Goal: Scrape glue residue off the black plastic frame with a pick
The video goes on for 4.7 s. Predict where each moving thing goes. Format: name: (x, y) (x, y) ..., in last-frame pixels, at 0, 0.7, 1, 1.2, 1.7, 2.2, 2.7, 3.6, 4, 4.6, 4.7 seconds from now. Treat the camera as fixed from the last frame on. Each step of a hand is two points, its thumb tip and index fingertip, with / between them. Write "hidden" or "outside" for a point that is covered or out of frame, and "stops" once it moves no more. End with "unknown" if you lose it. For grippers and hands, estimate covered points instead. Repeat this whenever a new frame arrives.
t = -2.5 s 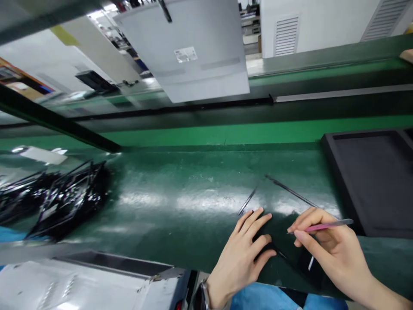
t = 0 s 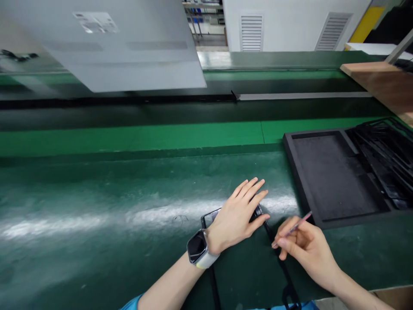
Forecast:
pink metal pick: (294, 227) (297, 235) (295, 232) (295, 233) (295, 233) (294, 234) (295, 233) (298, 231) (296, 227) (278, 262) (278, 265)
left hand: (267, 215)/(269, 193) (269, 217)/(268, 197) (269, 218)/(262, 209) (269, 218)/(262, 209) (269, 218)/(261, 209) (270, 219)/(261, 210) (270, 219)/(261, 210) (270, 219)/(261, 210) (271, 220)/(266, 205) (272, 238)/(270, 239) (272, 238)/(271, 240)
right hand: (279, 237)/(281, 240) (280, 235)/(281, 243) (278, 232)/(278, 239) (278, 232)/(278, 239) (279, 232)/(279, 240) (283, 234)/(281, 245) (281, 232)/(280, 242) (283, 232)/(282, 240) (286, 232)/(284, 234) (284, 262)/(279, 261) (287, 262)/(279, 261)

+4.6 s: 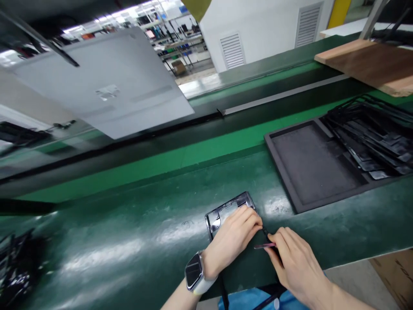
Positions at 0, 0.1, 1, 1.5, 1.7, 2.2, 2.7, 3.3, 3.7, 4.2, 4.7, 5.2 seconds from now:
left hand: (261, 226)/(260, 228) (261, 226)/(260, 228) (259, 225)/(260, 233) (259, 228)/(264, 228) (261, 226)/(262, 228) (260, 220)/(265, 225) (261, 221)/(264, 227) (259, 216)/(263, 222) (258, 217)/(260, 220) (249, 226)/(252, 228) (241, 200)/(242, 203) (252, 200)/(252, 206)
right hand: (272, 244)/(269, 244) (274, 244)/(268, 244) (275, 245)/(267, 243) (274, 246)/(266, 239) (275, 246)/(267, 239) (275, 246)/(266, 240) (275, 246)/(266, 241) (274, 245)/(266, 239) (273, 244)/(265, 237) (275, 246)/(265, 238) stops

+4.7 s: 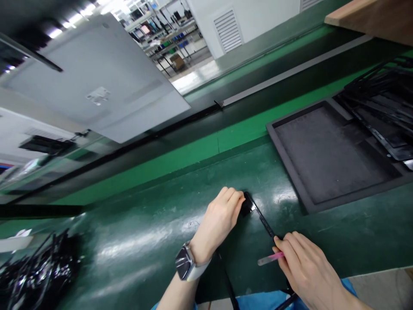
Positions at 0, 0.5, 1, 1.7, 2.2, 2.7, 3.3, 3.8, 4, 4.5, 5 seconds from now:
black plastic frame: (252, 252) (251, 254) (252, 253) (252, 253) (251, 253) (252, 253) (251, 253) (251, 253) (249, 250) (257, 242) (242, 231)
pink metal pick: (274, 257) (274, 257) (274, 257) (274, 257) (274, 257) (274, 257) (274, 256) (275, 255) (275, 237) (257, 206) (260, 208)
left hand: (243, 201)/(245, 204) (255, 202)/(256, 208) (254, 219)/(259, 218) (237, 193)/(240, 197) (259, 218)/(260, 218) (258, 220)/(261, 216) (255, 208)/(258, 212) (246, 200)/(248, 203) (250, 203)/(251, 204) (224, 191)/(227, 193) (229, 202)/(234, 196)
right hand: (282, 250)/(273, 242) (283, 250)/(274, 245) (283, 249)/(273, 244) (283, 249)/(272, 243) (283, 248)/(274, 244) (284, 249)/(273, 243) (282, 248)/(273, 243) (283, 249)/(274, 245) (275, 241)/(270, 223) (254, 211)/(262, 222) (251, 209)/(256, 218)

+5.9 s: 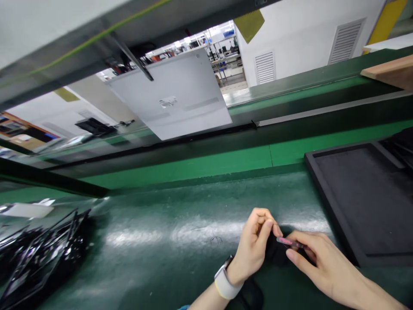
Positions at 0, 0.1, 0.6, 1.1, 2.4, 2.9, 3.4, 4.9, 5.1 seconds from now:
black plastic frame: (274, 267) (277, 270) (278, 272) (280, 274) (283, 273) (283, 275) stops
pink metal pick: (288, 243) (288, 246) (292, 238) (293, 238) (294, 237) (291, 240) (291, 240) (294, 235) (296, 235)
left hand: (269, 218)/(270, 223) (274, 220)/(274, 227) (271, 221)/(272, 227) (273, 233)/(276, 237) (276, 231)/(280, 237) (277, 230)/(277, 241) (276, 229)/(277, 240) (277, 238)/(272, 245) (277, 241)/(275, 246)
right hand: (286, 250)/(291, 258) (284, 250)/(290, 262) (287, 241)/(301, 259) (289, 239)/(301, 257) (290, 240)/(300, 256) (290, 243)/(302, 258) (290, 242)/(301, 257) (294, 238)/(297, 249) (294, 238)/(299, 249)

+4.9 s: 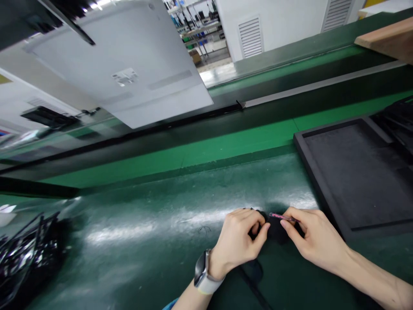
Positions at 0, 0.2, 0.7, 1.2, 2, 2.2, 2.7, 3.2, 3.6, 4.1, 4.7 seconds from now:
black plastic frame: (274, 258) (274, 258) (273, 268) (273, 268) (274, 266) (274, 266) (272, 267) (273, 269) (274, 271) (274, 270) (276, 266)
pink metal pick: (283, 218) (284, 218) (282, 233) (281, 236) (284, 227) (283, 228) (287, 222) (283, 224) (286, 232) (290, 237) (294, 221)
left hand: (265, 223)/(261, 229) (265, 226)/(264, 230) (267, 228)/(260, 246) (268, 229)/(259, 247) (267, 228)/(264, 246) (268, 227)/(269, 246) (263, 230)/(266, 236) (265, 224)/(266, 237) (262, 229)/(266, 238) (263, 224)/(265, 242) (260, 221)/(265, 218)
right hand: (282, 221)/(286, 231) (283, 221)/(287, 231) (281, 236)/(282, 247) (281, 238)/(280, 248) (279, 233)/(297, 249) (279, 233)/(296, 250) (278, 225)/(291, 242) (276, 232)/(293, 248) (276, 243)/(286, 253) (275, 249)/(283, 257) (280, 230)/(279, 234)

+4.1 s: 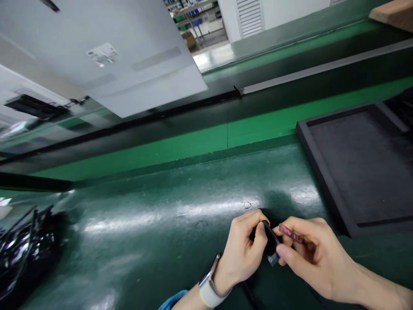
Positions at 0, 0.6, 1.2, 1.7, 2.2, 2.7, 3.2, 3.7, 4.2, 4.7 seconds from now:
black plastic frame: (274, 269) (277, 265) (264, 263) (271, 264) (270, 264) (259, 263) (260, 262) (259, 263) stops
pink metal pick: (292, 234) (296, 218) (289, 228) (295, 215) (290, 216) (286, 229) (288, 225) (285, 227) (309, 212) (299, 220)
left hand: (262, 220)/(265, 239) (259, 217)/(265, 214) (258, 213)/(262, 218) (253, 210)/(256, 216) (263, 216)/(267, 215) (261, 217)/(266, 220) (258, 212)/(261, 217) (263, 214)/(268, 216) (267, 225)/(275, 217) (268, 224)/(273, 218)
right hand: (276, 247)/(284, 255) (282, 227)/(280, 230) (275, 236)/(281, 245) (280, 224)/(281, 225) (277, 220)/(279, 228) (270, 233)/(276, 238) (274, 224)/(278, 234) (272, 226)/(275, 236) (297, 209)/(288, 217) (285, 219)/(284, 224)

